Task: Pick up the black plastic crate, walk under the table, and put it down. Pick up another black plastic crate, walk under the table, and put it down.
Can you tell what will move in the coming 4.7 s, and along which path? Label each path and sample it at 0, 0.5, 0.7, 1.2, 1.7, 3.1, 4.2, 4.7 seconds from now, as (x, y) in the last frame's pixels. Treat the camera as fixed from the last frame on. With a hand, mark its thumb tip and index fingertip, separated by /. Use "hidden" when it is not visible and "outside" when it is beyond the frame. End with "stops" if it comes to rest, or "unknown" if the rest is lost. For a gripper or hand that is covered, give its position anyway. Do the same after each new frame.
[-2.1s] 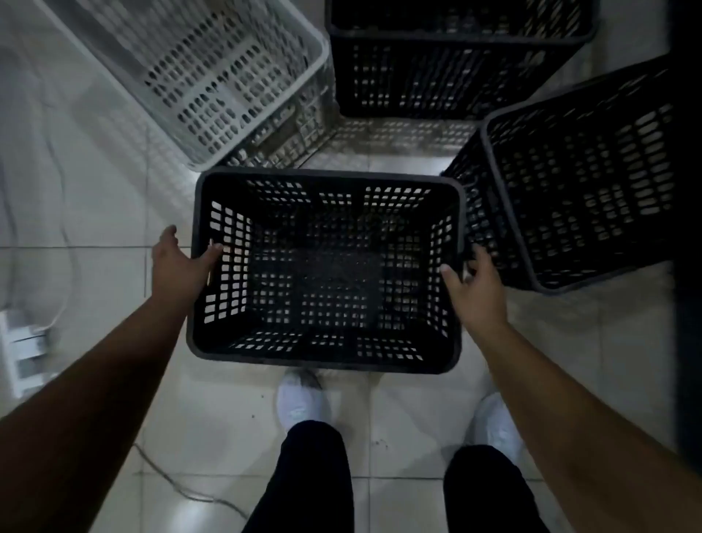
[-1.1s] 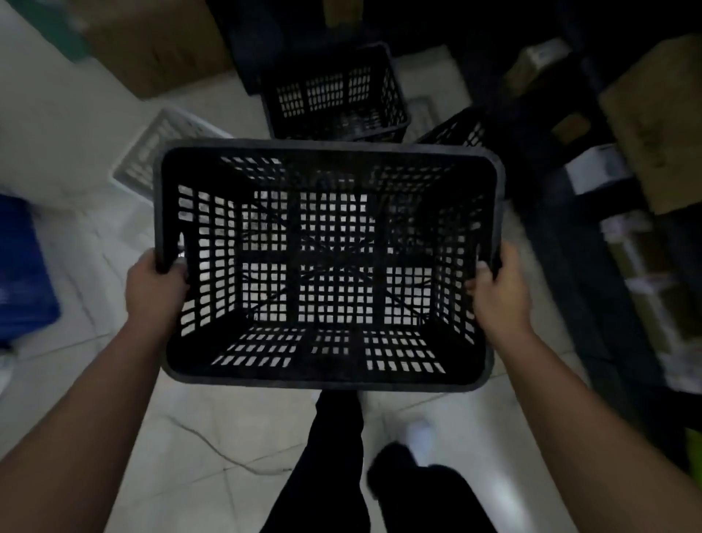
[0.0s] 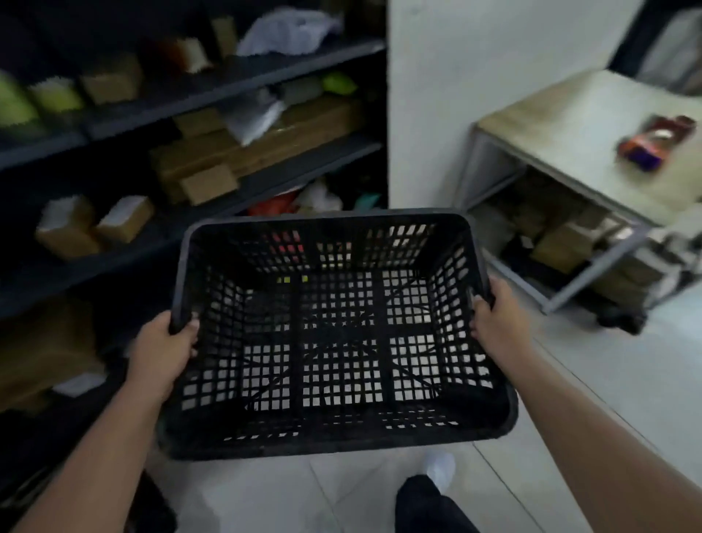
black plastic crate: (335, 332) (525, 290) (540, 271) (518, 241) (489, 283) (478, 294) stops
left hand: (194, 320)/(197, 324) (422, 229)/(421, 232) (452, 209)/(451, 210) (465, 193)/(467, 191) (453, 242)/(453, 242) (430, 191)/(418, 183) outside outside
right hand: (476, 294)/(472, 280) (693, 317)/(687, 308) (689, 301)/(683, 298) (608, 266)/(609, 266) (544, 308)/(548, 306) (510, 173)/(507, 163) (82, 429)/(70, 389) outside

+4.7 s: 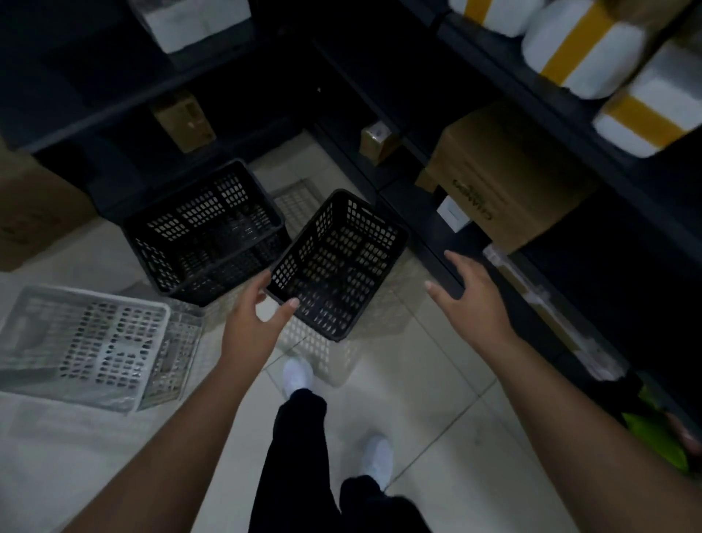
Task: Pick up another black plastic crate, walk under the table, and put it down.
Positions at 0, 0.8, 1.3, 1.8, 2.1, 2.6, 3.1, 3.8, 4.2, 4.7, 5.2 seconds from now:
black plastic crate: (338, 264) (334, 265) (329, 267) (333, 258) (386, 258) outside hidden hidden outside outside outside
left hand: (295, 297)/(272, 270) (296, 290)/(286, 300) (277, 303)/(276, 302) (249, 237)/(249, 235) (297, 178)/(301, 175) (621, 305)/(627, 323) outside outside outside outside outside
right hand: (425, 283)/(446, 251) (372, 221)/(381, 206) (382, 219)/(381, 208) (432, 249)/(441, 239) (518, 307)/(527, 303) outside unknown

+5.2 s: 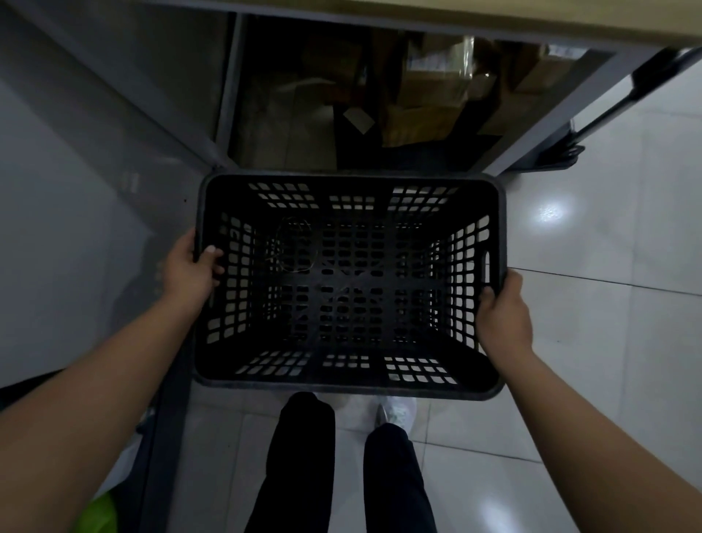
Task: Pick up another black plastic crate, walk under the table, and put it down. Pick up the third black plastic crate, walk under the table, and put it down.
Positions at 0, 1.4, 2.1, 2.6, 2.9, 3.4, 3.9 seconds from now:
black plastic crate: (349, 284) (342, 330) stops

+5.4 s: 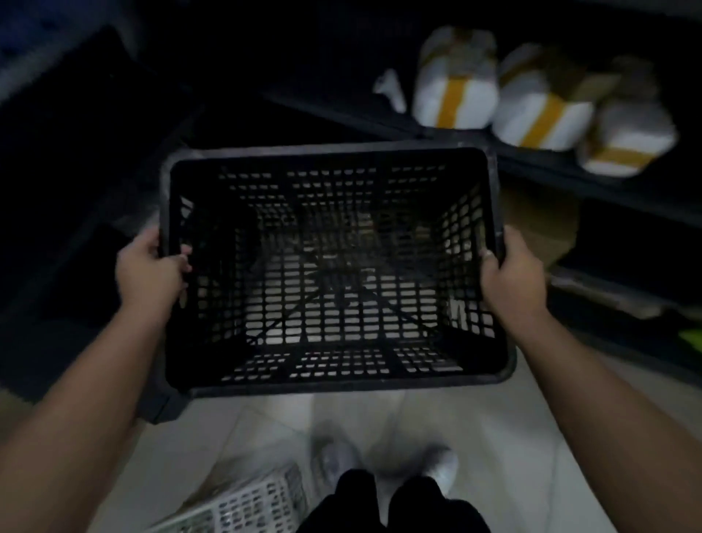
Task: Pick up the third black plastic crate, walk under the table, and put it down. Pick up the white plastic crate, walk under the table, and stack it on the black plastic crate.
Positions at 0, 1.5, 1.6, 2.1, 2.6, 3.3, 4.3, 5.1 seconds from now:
black plastic crate: (338, 269) hidden hidden outside outside outside outside outside

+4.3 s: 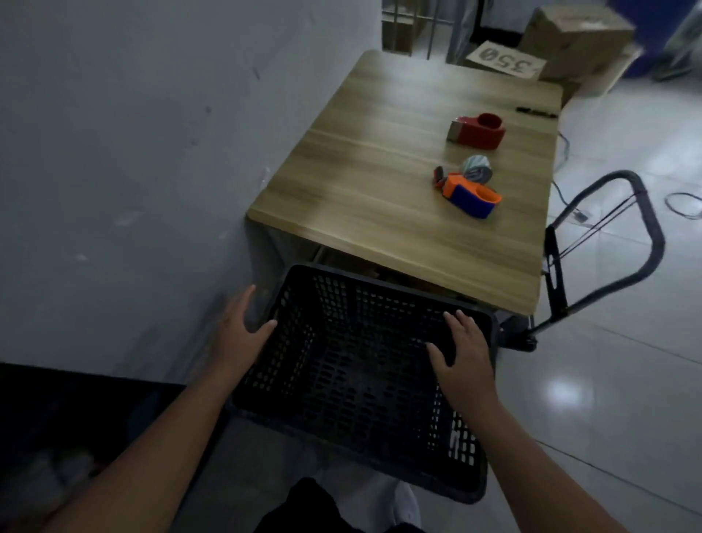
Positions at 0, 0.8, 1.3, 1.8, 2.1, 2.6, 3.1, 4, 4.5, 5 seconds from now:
right hand: (430, 343)/(447, 313) outside unknown

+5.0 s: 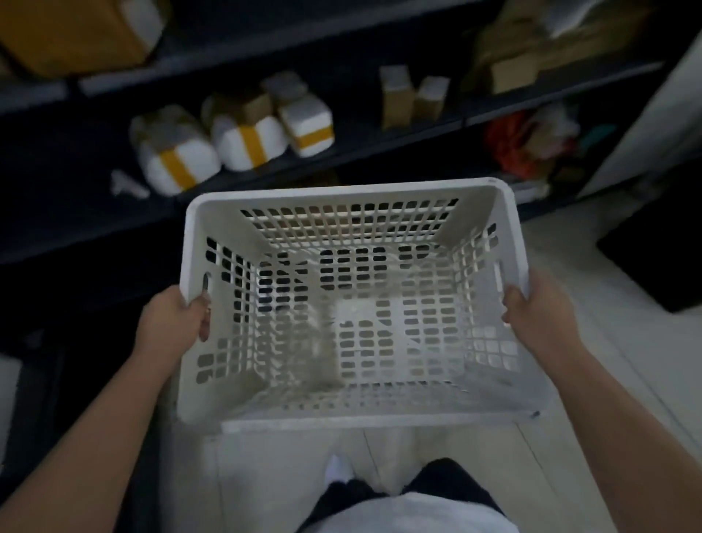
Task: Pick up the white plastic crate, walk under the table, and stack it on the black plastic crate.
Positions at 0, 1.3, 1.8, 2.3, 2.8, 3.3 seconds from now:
white plastic crate: (356, 310) outside outside outside outside outside
left hand: (204, 295)/(203, 314) outside outside outside outside outside
right hand: (511, 286)/(514, 289) outside outside outside outside outside

